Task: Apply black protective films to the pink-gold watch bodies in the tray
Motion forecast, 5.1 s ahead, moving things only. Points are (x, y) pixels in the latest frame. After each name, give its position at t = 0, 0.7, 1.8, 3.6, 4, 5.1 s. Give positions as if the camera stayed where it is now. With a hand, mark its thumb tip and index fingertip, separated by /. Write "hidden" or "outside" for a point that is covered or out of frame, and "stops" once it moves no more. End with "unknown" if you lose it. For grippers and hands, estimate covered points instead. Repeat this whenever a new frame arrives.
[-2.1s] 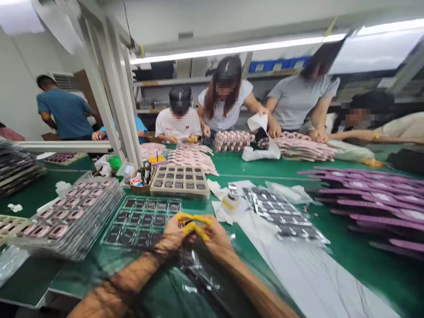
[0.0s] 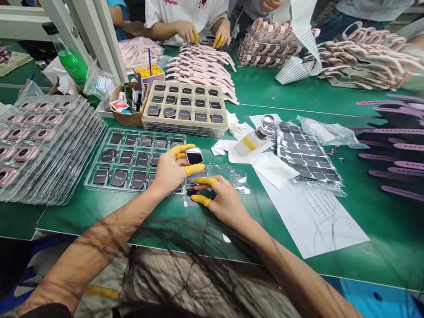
pink-gold watch body: (195, 157) (214, 178) (207, 183) (196, 196) (220, 197) (192, 187)
clear tray of black-filmed watches: (137, 160) (137, 160) (137, 160) (147, 177) (169, 176) (162, 170)
clear film backing sheet: (217, 181) (234, 191) stops
black protective film: (192, 192) (237, 226) (208, 184) (196, 196) (220, 197) (192, 187)
left hand: (208, 169)/(195, 148) (221, 191)/(219, 170) (211, 193)/(214, 174) (99, 207)/(98, 210) (108, 188)/(105, 189) (120, 144)/(117, 143)
right hand: (194, 196)/(193, 188) (235, 209)/(236, 208) (214, 179)/(215, 174) unknown

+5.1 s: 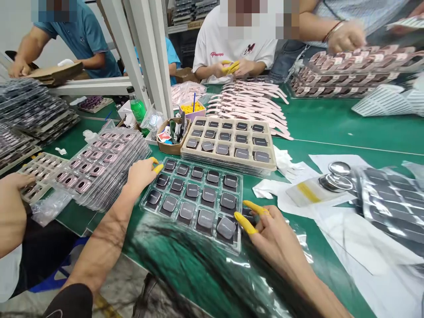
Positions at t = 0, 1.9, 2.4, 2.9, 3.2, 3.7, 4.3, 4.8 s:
pink-gold watch body: hidden (230, 224) (229, 227) (231, 216) (257, 209) (251, 208) (261, 229) (255, 217)
clear tray of pink-gold watches: (95, 160) (196, 193) (192, 190) stops
clear film backing sheet: (275, 225) (275, 225) (275, 225) (262, 244) (288, 260) (334, 275) stops
left hand: (161, 169)/(158, 167) (156, 180)/(156, 171) (201, 215)/(206, 213) (237, 221)/(234, 217) (274, 211)/(260, 200) (271, 221)/(251, 198) (282, 267)/(268, 222) (274, 244)/(252, 206)
right hand: (243, 218)/(255, 230) (242, 216)/(250, 226) (252, 214)/(251, 221) (274, 247)/(266, 226) (282, 247)/(280, 223) (292, 228)/(302, 230) (288, 241)/(286, 242) (278, 199)/(279, 190)

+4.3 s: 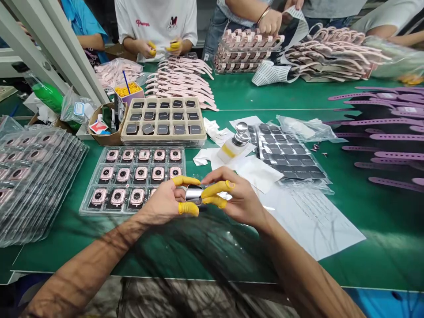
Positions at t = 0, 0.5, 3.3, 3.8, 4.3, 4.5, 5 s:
pink-gold watch body: (193, 193) (190, 185) hidden hidden hidden (192, 188) (195, 193)
left hand: (206, 217)/(200, 185) (203, 201)/(189, 177) unknown
right hand: (207, 195)/(206, 197) (207, 165)/(208, 157) (201, 185)/(193, 184) (206, 206)/(204, 200) (205, 192)/(205, 190) (201, 191)/(203, 187) (196, 190)/(199, 185)

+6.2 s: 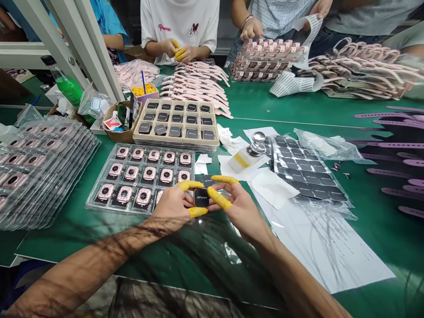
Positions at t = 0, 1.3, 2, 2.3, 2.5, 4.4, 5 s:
pink-gold watch body: (201, 197) (182, 206) stops
pink-gold watch body: hidden hidden (202, 192) (204, 194) (204, 197) (228, 256) (204, 196)
black protective film: (201, 197) (182, 206) stops
right hand: (205, 194)/(209, 182) (204, 177)/(205, 167) (225, 191)/(224, 194) unknown

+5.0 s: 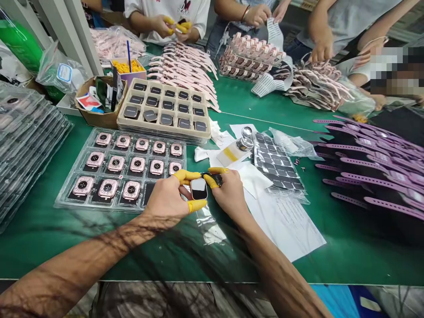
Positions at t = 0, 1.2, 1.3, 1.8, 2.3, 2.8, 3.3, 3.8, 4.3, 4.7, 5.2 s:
pink-gold watch body: (199, 189) (193, 179) (193, 178) (189, 176) (196, 188) (197, 188) (197, 188) (153, 197) (153, 198) (153, 198) hidden
pink-gold watch body: (176, 169) (176, 169) (176, 169) (176, 169) (176, 169) (176, 169) (176, 169) (176, 169) (176, 168) (178, 160) (203, 189)
black protective film: hidden hidden hidden (203, 184) (199, 188) (197, 189) (197, 188) (152, 197) (153, 198) (153, 198) hidden
left hand: (204, 204)/(200, 179) (197, 193)/(193, 169) (197, 193)/(192, 169) (195, 190)/(191, 166) (197, 201)/(199, 181) (196, 201)/(200, 181) (210, 206)/(202, 180) (153, 189)/(152, 186) (175, 171)/(178, 162) (186, 165)/(187, 160) (220, 211)/(208, 182)
right hand: (210, 177)/(207, 173) (207, 177)/(205, 175) (207, 177)/(205, 175) (209, 193)/(210, 191) (199, 187)/(201, 181) (198, 187)/(201, 181) (198, 187)/(206, 174) (210, 175)/(208, 174) (211, 176)/(206, 175) (220, 170)/(217, 165) (226, 181)/(223, 185)

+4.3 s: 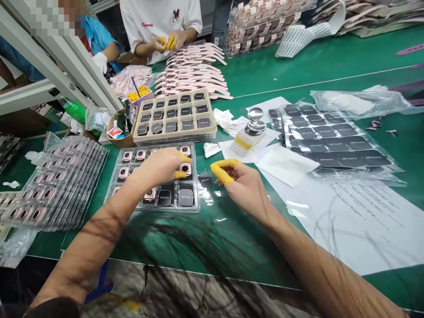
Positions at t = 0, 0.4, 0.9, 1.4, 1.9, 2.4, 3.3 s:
pink-gold watch body: (185, 169) (185, 161) (204, 184) (191, 177) (193, 179) (188, 174) (187, 173)
small white wiping cloth: (211, 149) (211, 149) (211, 149) (208, 153) (186, 171) (200, 136) (195, 148)
left hand: (183, 172)/(186, 164) (190, 164)/(193, 160) (213, 203)/(211, 177) (204, 196)/(200, 168) (200, 193)/(195, 175) (200, 187)/(190, 167) (200, 187)/(189, 165)
right hand: (211, 171)/(210, 171) (219, 164)/(218, 160) (220, 174)/(218, 179) (210, 156)/(208, 156) (194, 177)/(193, 178) (214, 159)/(219, 147) (212, 176)/(207, 177)

